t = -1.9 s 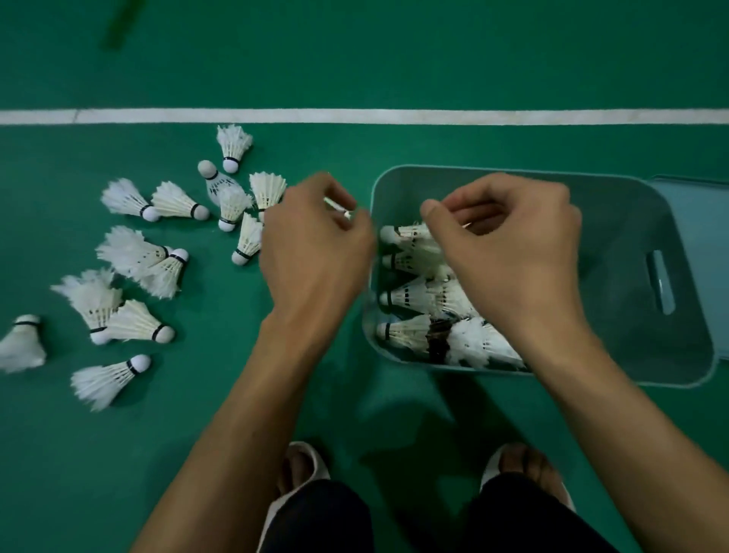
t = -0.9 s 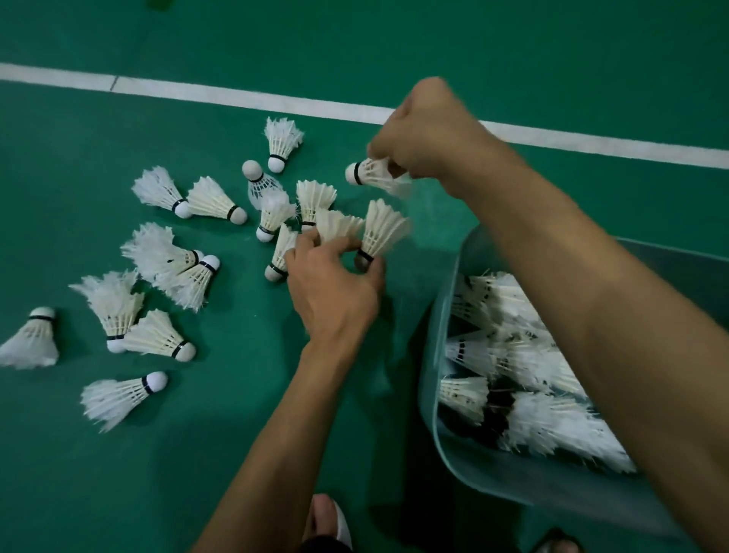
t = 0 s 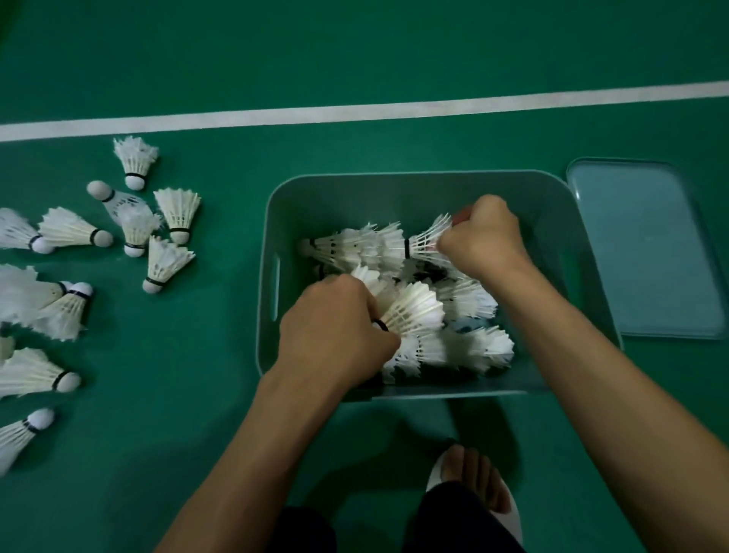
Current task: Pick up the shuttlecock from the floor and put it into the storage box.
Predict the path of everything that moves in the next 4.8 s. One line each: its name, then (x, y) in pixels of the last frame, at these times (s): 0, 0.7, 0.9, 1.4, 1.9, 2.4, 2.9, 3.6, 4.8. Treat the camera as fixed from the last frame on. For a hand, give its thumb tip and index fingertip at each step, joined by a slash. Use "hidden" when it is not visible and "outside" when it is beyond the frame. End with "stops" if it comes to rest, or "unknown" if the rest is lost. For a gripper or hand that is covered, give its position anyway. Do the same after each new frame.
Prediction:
white feather shuttlecock: (426, 244) (395, 247) (401, 247) (401, 247) (401, 247) hidden hidden hidden hidden
cream feather shuttlecock: (410, 312) (414, 306) (424, 293) (487, 259) (420, 246) (428, 243) stops
white feather shuttlecock: (369, 285) (377, 287) (381, 277) (391, 299) (397, 304) (425, 279) (499, 247) (452, 245) (447, 239)
left hand: (391, 335)/(376, 330) (403, 324)/(381, 326) (421, 314)/(395, 313) (417, 318)/(383, 337) (376, 337)/(379, 339) (397, 305)/(404, 306) (434, 292)/(402, 226) (417, 296)/(367, 223) (358, 284)/(333, 225)
right hand: (453, 242)/(453, 241) (404, 241)/(415, 243) (432, 235)/(447, 249) (521, 252)/(520, 272) (434, 243)/(438, 248) (435, 240)/(449, 276) (517, 242)/(526, 247) (450, 239)/(456, 239) (455, 235)/(451, 241)

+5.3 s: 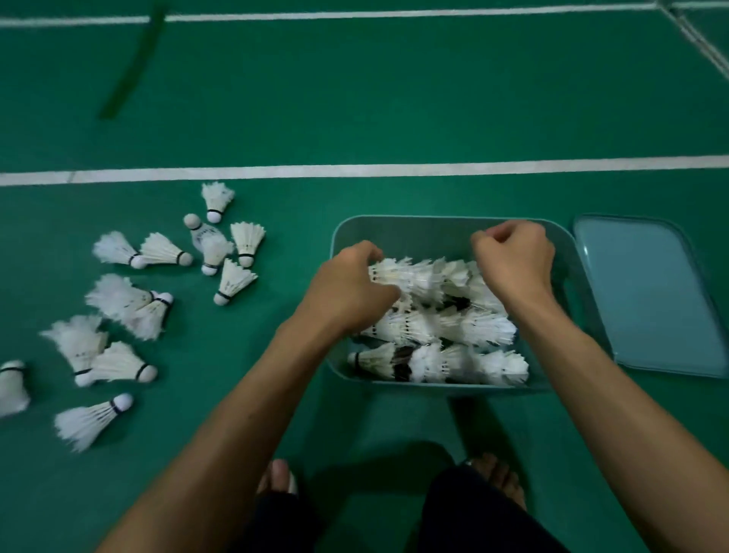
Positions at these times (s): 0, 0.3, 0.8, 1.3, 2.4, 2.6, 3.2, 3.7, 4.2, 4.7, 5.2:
white feather shuttlecock: (233, 280) (233, 280) (238, 277) (242, 255) (443, 329) (428, 325) (449, 328) (503, 302) (493, 275) stops
white feather shuttlecock: (214, 252) (214, 252) (214, 252) (218, 244) hidden hidden (430, 304) (427, 315) (406, 308) (417, 319) (402, 314)
cream feather shuttlecock: (247, 242) (247, 242) (247, 242) (256, 225) (502, 276) (486, 278) (478, 279) (478, 279) (478, 279) (478, 279) hidden
left hand: (395, 285)/(381, 251) (257, 295)/(243, 281) (244, 288)/(227, 278) (253, 261)/(234, 273) (444, 373)/(424, 346) (430, 362)/(408, 337) (460, 354)/(430, 335) (458, 361)/(425, 352) (435, 340)/(405, 343) (436, 350)/(404, 351) (409, 363)/(392, 346)
right hand: (481, 239)/(478, 258) (287, 213)/(283, 227) (257, 224)/(255, 234) (254, 212)/(260, 212) (525, 284)/(516, 276) (503, 279)/(501, 274) (500, 267)/(511, 278) (519, 292)/(515, 306) (517, 274)/(507, 280) (530, 260)/(521, 272) (406, 314)/(411, 322)

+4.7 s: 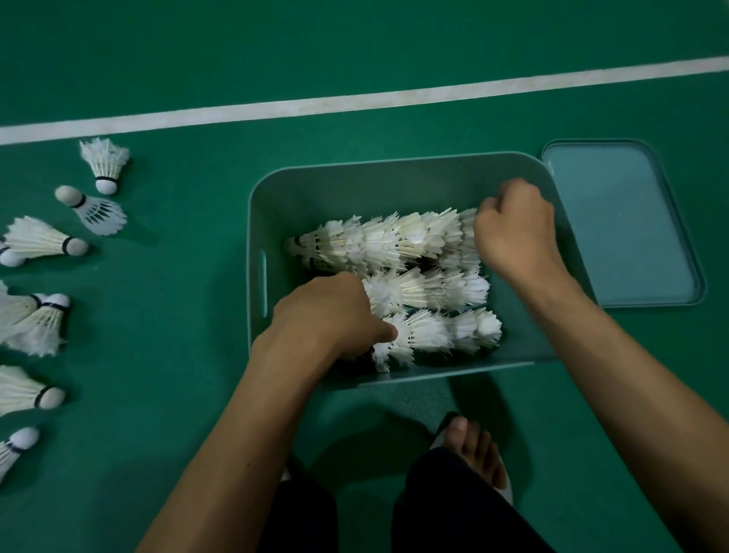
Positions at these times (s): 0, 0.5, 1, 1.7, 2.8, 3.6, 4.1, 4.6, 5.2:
white feather shuttlecock: (371, 294) (353, 289) (325, 285) (309, 285) (297, 294) stops
white feather shuttlecock: (15, 449) (15, 449) (15, 449) (15, 449) (15, 449) outside (27, 302) hidden hidden
cream feather shuttlecock: (27, 391) (27, 391) (27, 391) (27, 391) (27, 391) (37, 370) (37, 246) (411, 276) (385, 349)
white feather shuttlecock: (41, 326) (41, 326) (41, 326) (41, 326) (41, 326) (52, 318) (19, 131) (472, 229) (371, 282)
left hand: (398, 329)/(360, 334) (366, 349)/(344, 331) (365, 344)/(337, 271) (341, 340)/(313, 258) (149, 342)/(152, 336) (40, 394)/(20, 402) (63, 289)/(43, 298) (407, 305)/(383, 315) (377, 352)/(344, 362)
right hand: (500, 205)/(490, 221) (358, 289)/(365, 297) (355, 283)/(347, 291) (335, 284)/(331, 287) (73, 305)/(75, 316) (66, 358)/(56, 323) outside (465, 225)/(491, 259) (383, 274)/(390, 281)

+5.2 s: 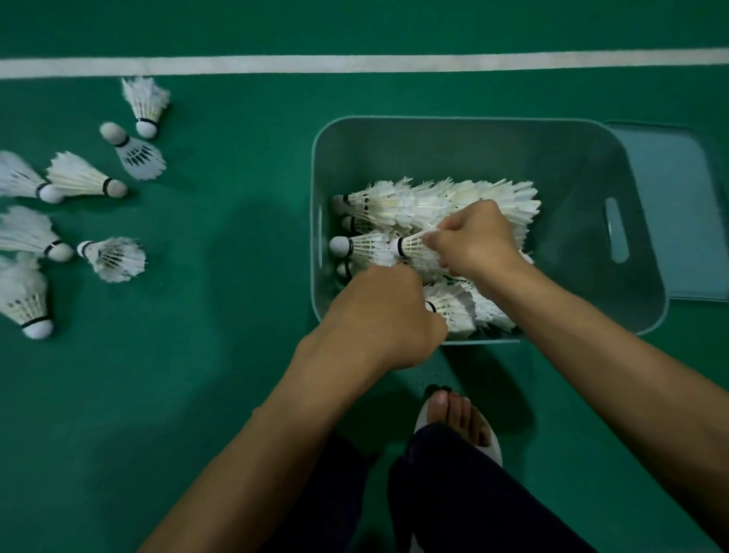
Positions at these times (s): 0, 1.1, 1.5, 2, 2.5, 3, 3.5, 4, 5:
white feather shuttlecock: hidden hidden hidden (417, 297) (463, 272) (490, 254) (456, 250) (443, 246) (448, 250)
cream feather shuttlecock: (449, 308) (458, 294) (483, 261) (431, 249) stops
left hand: (431, 314)/(403, 319) (439, 296)/(409, 316) (411, 315)/(419, 301) (384, 272)/(411, 262) (420, 250)/(439, 256) (379, 272)/(374, 226) (370, 255)/(361, 207) (374, 273)/(341, 194) (370, 268)/(354, 213)
right hand: (431, 240)/(437, 249) (446, 254)/(470, 271) (490, 244)/(497, 248) (437, 233)/(440, 236) (463, 211)/(468, 241) (498, 238)/(509, 246) (462, 244)/(469, 241) (452, 236)/(452, 235) (448, 227)/(462, 236)

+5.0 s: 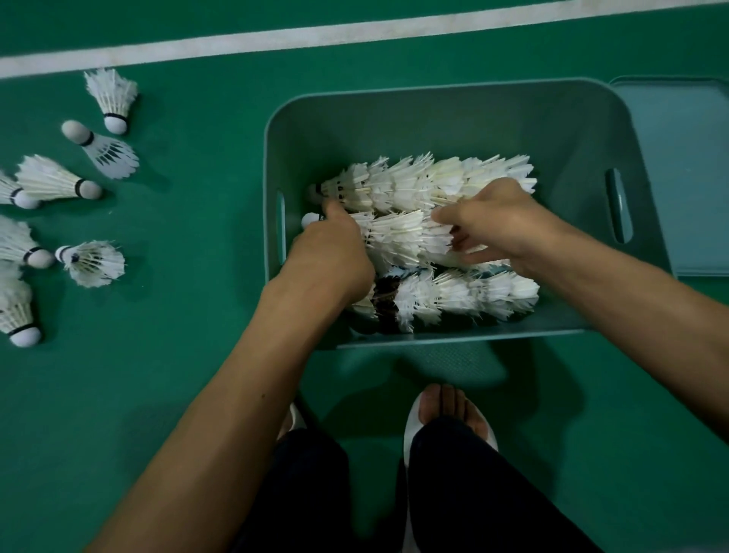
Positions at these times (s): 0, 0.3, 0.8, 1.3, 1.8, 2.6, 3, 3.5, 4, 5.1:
white feather shuttlecock: (92, 262) (92, 262) (92, 262) (92, 262) (66, 236) (528, 141) (488, 228) (453, 233) (466, 238) (466, 238)
frayed white feather shuttlecock: (15, 307) (15, 307) (15, 307) (15, 307) (62, 302) (453, 129) (389, 245) (437, 283) (533, 212) (531, 231)
left hand: (345, 261)/(327, 201) (340, 252)/(348, 216) (126, 290)/(127, 290) (38, 308)/outside (67, 340)/(43, 340) (467, 170)/(451, 104) (404, 262)/(351, 269) (442, 302)/(424, 278) (506, 279)/(432, 246) (504, 280)/(474, 213)
right hand: (430, 212)/(447, 220) (451, 165)/(465, 195) (71, 244)/(79, 257) (53, 312)/(34, 258) outside/(18, 259) (522, 20)/(496, 149) (530, 217)/(508, 208) (454, 224)/(465, 213) (552, 210)/(557, 224) (565, 224)/(560, 230)

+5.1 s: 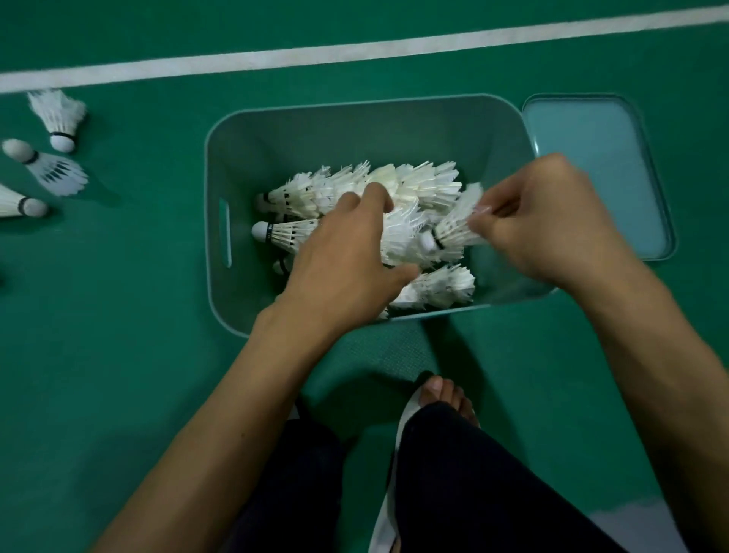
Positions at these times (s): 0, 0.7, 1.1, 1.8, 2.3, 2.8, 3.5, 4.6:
frayed white feather shuttlecock: (454, 225) (425, 224) (427, 229) hidden hidden hidden hidden hidden
frayed white feather shuttlecock: outside outside outside outside outside outside (111, 93) (379, 283)
cream feather shuttlecock: (17, 204) (17, 204) (17, 204) (17, 204) (17, 204) (17, 204) (50, 105) (339, 248)
white plastic mesh shuttlecock: (47, 168) (47, 168) (47, 168) (47, 168) (47, 168) (54, 182) (119, 8) (453, 213)
left hand: (427, 267)/(399, 209) (314, 262)/(295, 222) (311, 260)/(298, 224) (183, 242)/(180, 230) (19, 260)/outside outside (82, 118)/(72, 122) (335, 294)/(324, 290)
right hand: (478, 217)/(475, 222) (430, 215)/(430, 214) (437, 206)/(438, 213) (217, 154)/(229, 181) (36, 180)/(56, 187) (37, 173)/(43, 156) (85, 20)/(118, 1) (464, 208)/(452, 196)

